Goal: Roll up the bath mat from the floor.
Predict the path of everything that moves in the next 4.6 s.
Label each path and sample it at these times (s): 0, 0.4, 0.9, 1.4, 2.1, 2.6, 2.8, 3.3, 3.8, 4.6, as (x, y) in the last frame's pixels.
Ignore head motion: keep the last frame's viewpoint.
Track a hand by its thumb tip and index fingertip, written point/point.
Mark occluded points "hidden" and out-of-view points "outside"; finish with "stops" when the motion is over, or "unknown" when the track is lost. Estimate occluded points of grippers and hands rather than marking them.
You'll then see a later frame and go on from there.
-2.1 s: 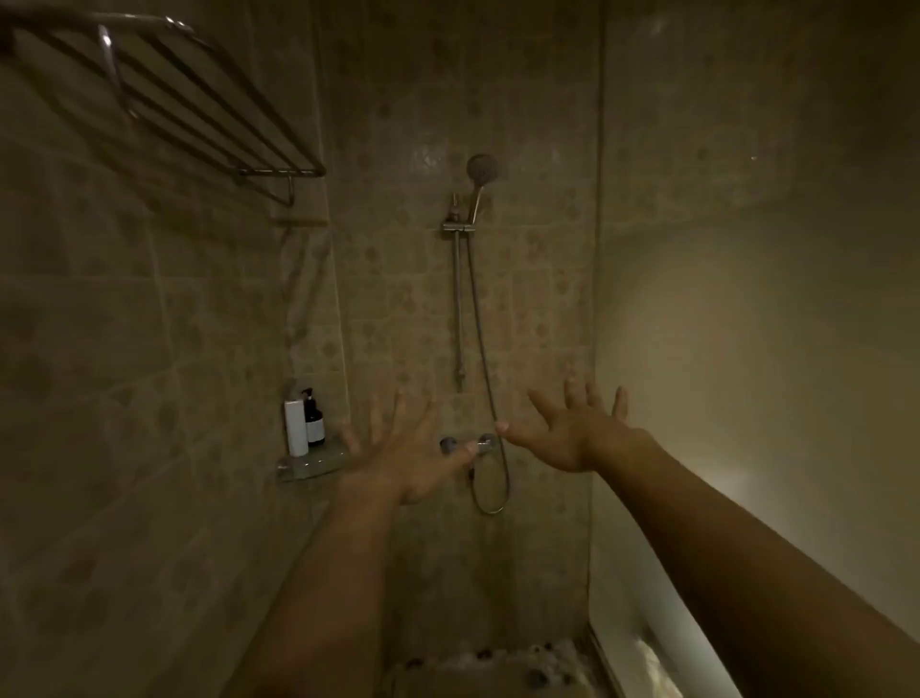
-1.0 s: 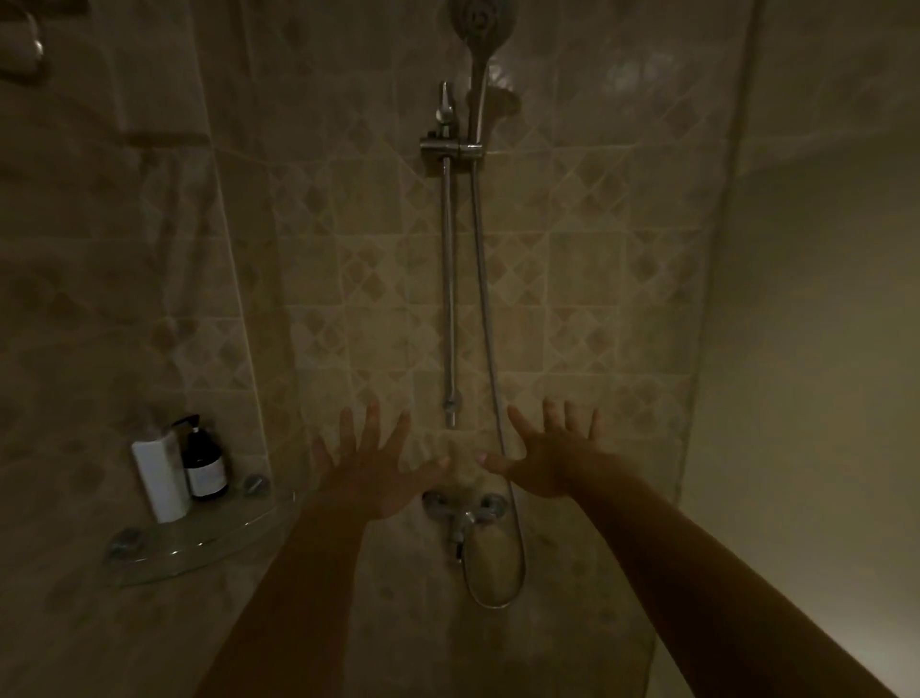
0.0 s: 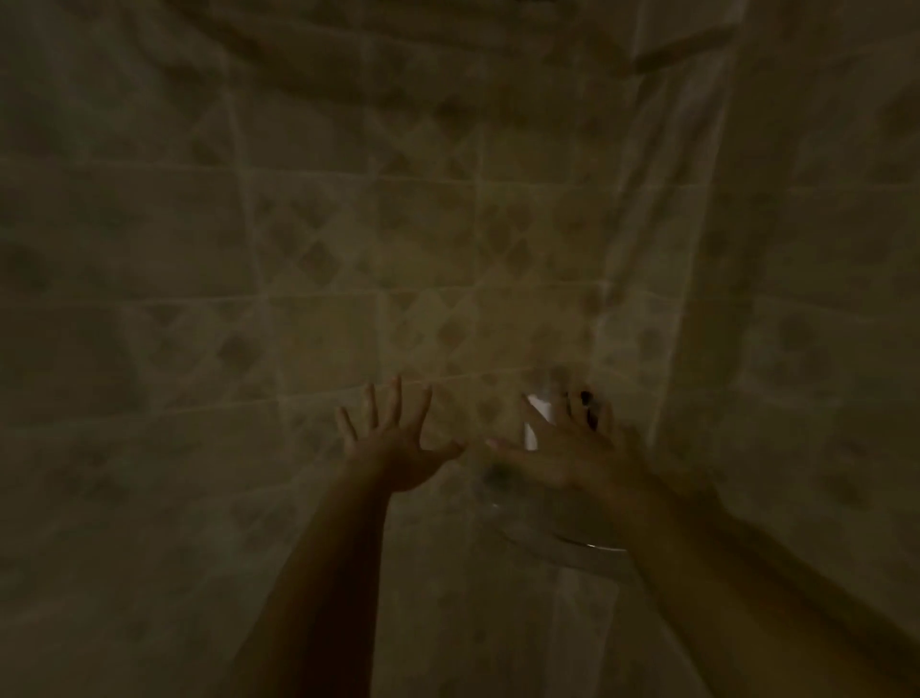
left hand: (464, 441)/(426, 384) (291, 494)/(218, 450) outside unknown
right hand: (488, 441)/(516, 386) (317, 498)/(320, 432) outside outside outside outside outside outside outside outside

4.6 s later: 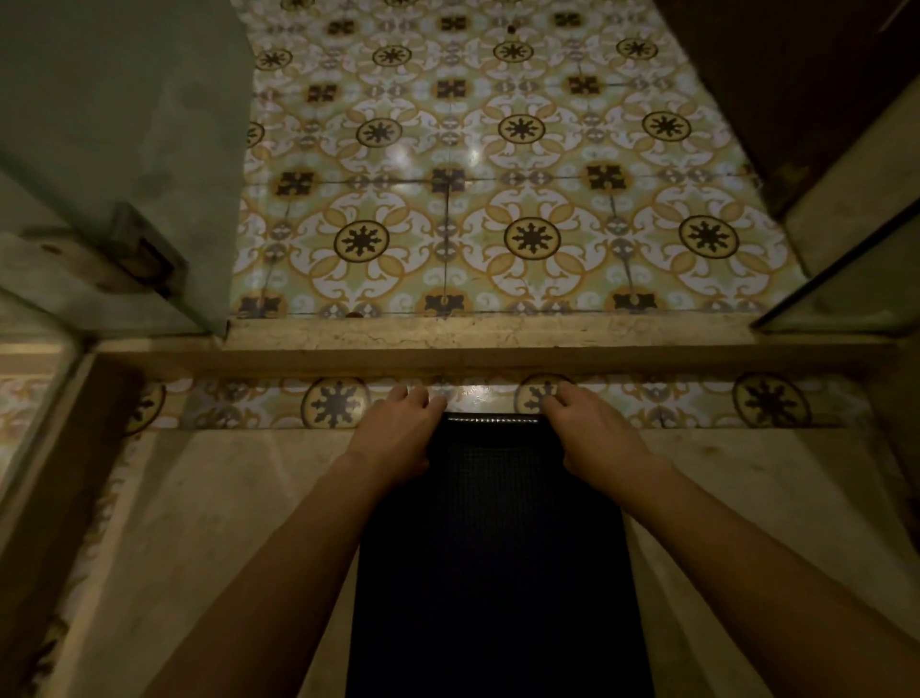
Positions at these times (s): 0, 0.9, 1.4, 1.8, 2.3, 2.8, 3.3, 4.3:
black bath mat: (497, 561) (496, 585) (496, 587) (496, 584) (496, 587) (496, 589) (495, 601) (498, 622)
left hand: (424, 443)/(437, 399) (426, 459)/(436, 419) (426, 456)/(433, 423) (420, 468)/(431, 432) (420, 460)/(430, 437) (420, 453)/(432, 432) (421, 462)/(434, 441) (414, 496)/(435, 470)
right hand: (571, 434)/(552, 415) (575, 451)/(557, 430) (577, 446)/(558, 425) (582, 453)/(562, 436) (592, 448)/(570, 435) (591, 449)/(571, 436) (592, 473)/(570, 448) (605, 490)/(585, 467)

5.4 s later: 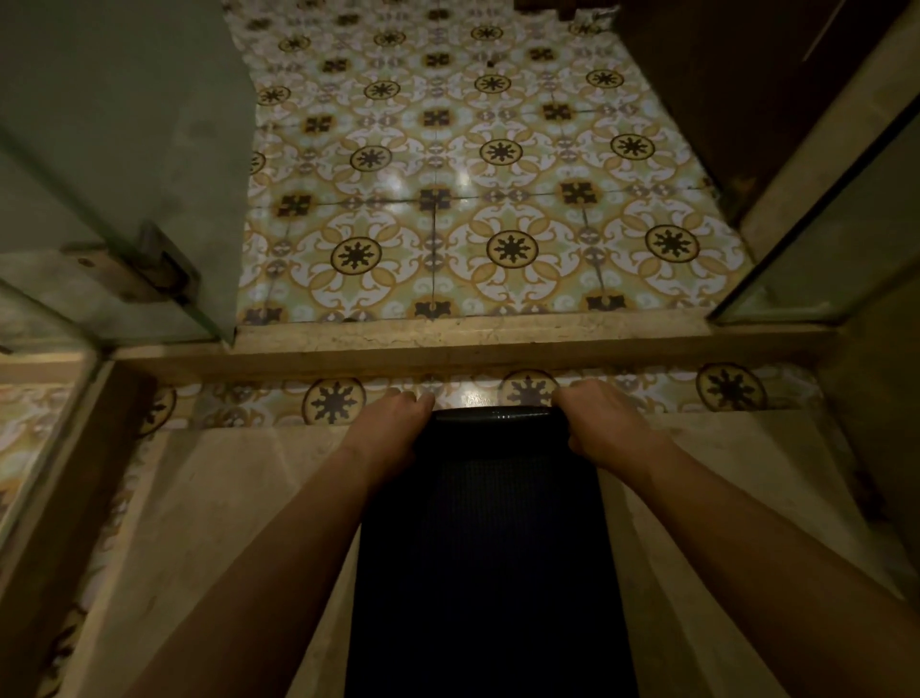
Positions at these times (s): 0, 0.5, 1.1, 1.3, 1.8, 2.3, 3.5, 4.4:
black bath mat: (487, 556) (486, 553) (487, 562) (488, 561) (487, 568) (486, 571) (488, 580) (493, 526)
left hand: (415, 431)/(424, 402) (410, 428)/(418, 407) (417, 441)/(427, 407) (410, 449)/(417, 421) (407, 456)/(416, 435) (409, 463)/(420, 443) (406, 482)/(424, 454) (409, 456)/(424, 422)
right hand: (577, 429)/(565, 413) (574, 425)/(560, 409) (579, 454)/(563, 425) (577, 456)/(564, 424) (575, 460)/(558, 431) (576, 471)/(560, 442) (578, 478)/(562, 456) (576, 446)/(563, 414)

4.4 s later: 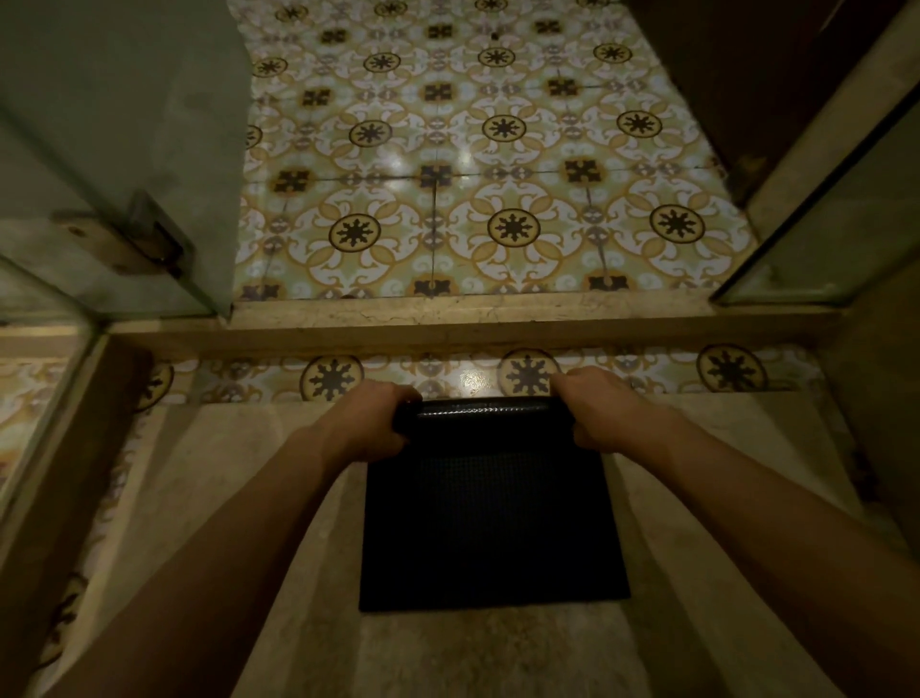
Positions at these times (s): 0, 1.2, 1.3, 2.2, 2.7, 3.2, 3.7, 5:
black bath mat: (490, 505) (490, 520) (491, 522) (492, 533) (492, 540) (496, 489) (496, 492) (503, 500)
left hand: (406, 435)/(422, 402) (404, 467)/(417, 437) (405, 471)/(417, 435) (411, 498)/(422, 462) (403, 515)/(413, 476) (412, 474)/(418, 438) (409, 475)/(420, 447) (408, 540)/(433, 471)
right hand: (575, 427)/(563, 396) (582, 458)/(566, 428) (583, 461)/(567, 431) (589, 477)/(572, 454) (593, 497)/(573, 471) (587, 460)/(574, 429) (596, 465)/(580, 443) (594, 511)/(576, 457)

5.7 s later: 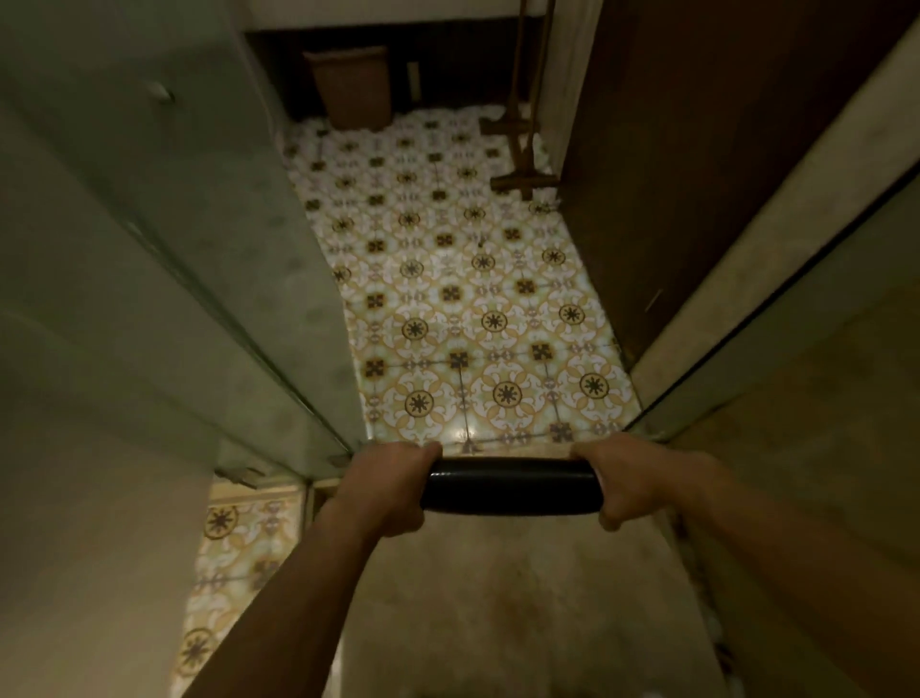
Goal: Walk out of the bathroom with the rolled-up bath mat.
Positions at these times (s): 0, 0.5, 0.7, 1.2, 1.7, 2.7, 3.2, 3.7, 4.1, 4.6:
black bath mat: (510, 486) (478, 379) (485, 316) (537, 149) (513, 70) outside outside outside outside outside
left hand: (421, 501)/(435, 465) (324, 428)/(370, 362) (351, 349)/(390, 293) (428, 183)/(450, 131) (427, 95)/(441, 63) (403, 4)/outside outside outside outside outside
right hand: (604, 527)/(580, 476) (623, 405)/(604, 355) (613, 349)/(598, 297) (635, 183)/(614, 144) (597, 90)/(583, 66) outside outside outside outside outside

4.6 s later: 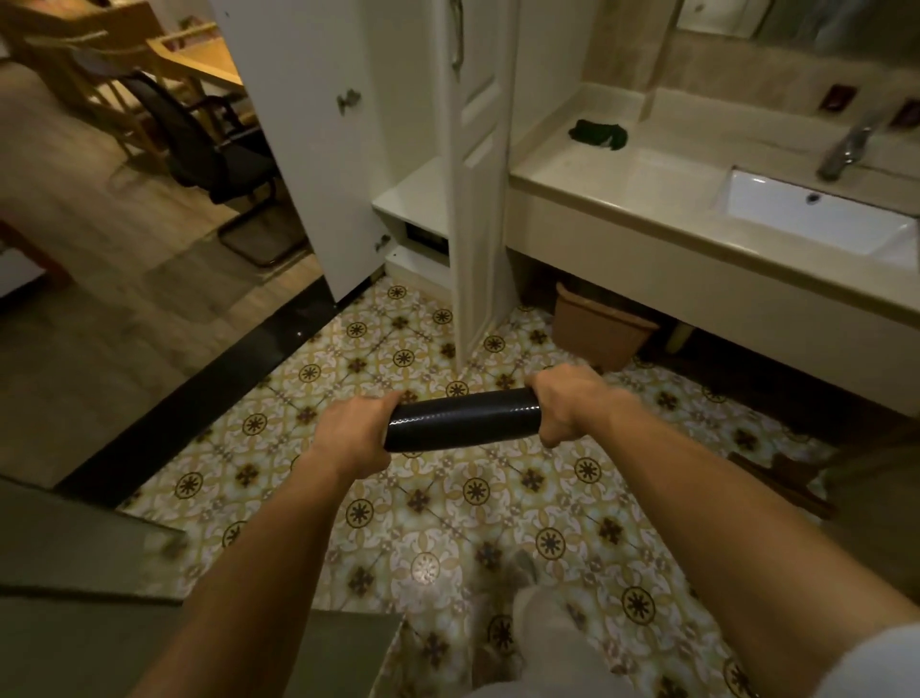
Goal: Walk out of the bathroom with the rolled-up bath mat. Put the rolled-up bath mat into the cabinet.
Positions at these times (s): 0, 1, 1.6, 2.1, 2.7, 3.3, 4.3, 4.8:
black bath mat: (463, 420) (414, 269) (347, 210) (336, 166) (362, 133) (388, 85) (450, 147) (455, 159)
left hand: (391, 453)/(401, 409) (365, 300)/(370, 275) (298, 230)/(303, 206) (291, 176)/(299, 159) (323, 135)/(332, 123) (347, 79)/(360, 82) (428, 135)/(430, 143) (439, 148)/(436, 155)
right hand: (543, 442)/(531, 404) (471, 272)/(457, 255) (396, 218)/(387, 203) (377, 179)/(374, 164) (394, 149)/(395, 141) (414, 94)/(417, 99) (473, 154)/(475, 158) (477, 164)/(479, 170)

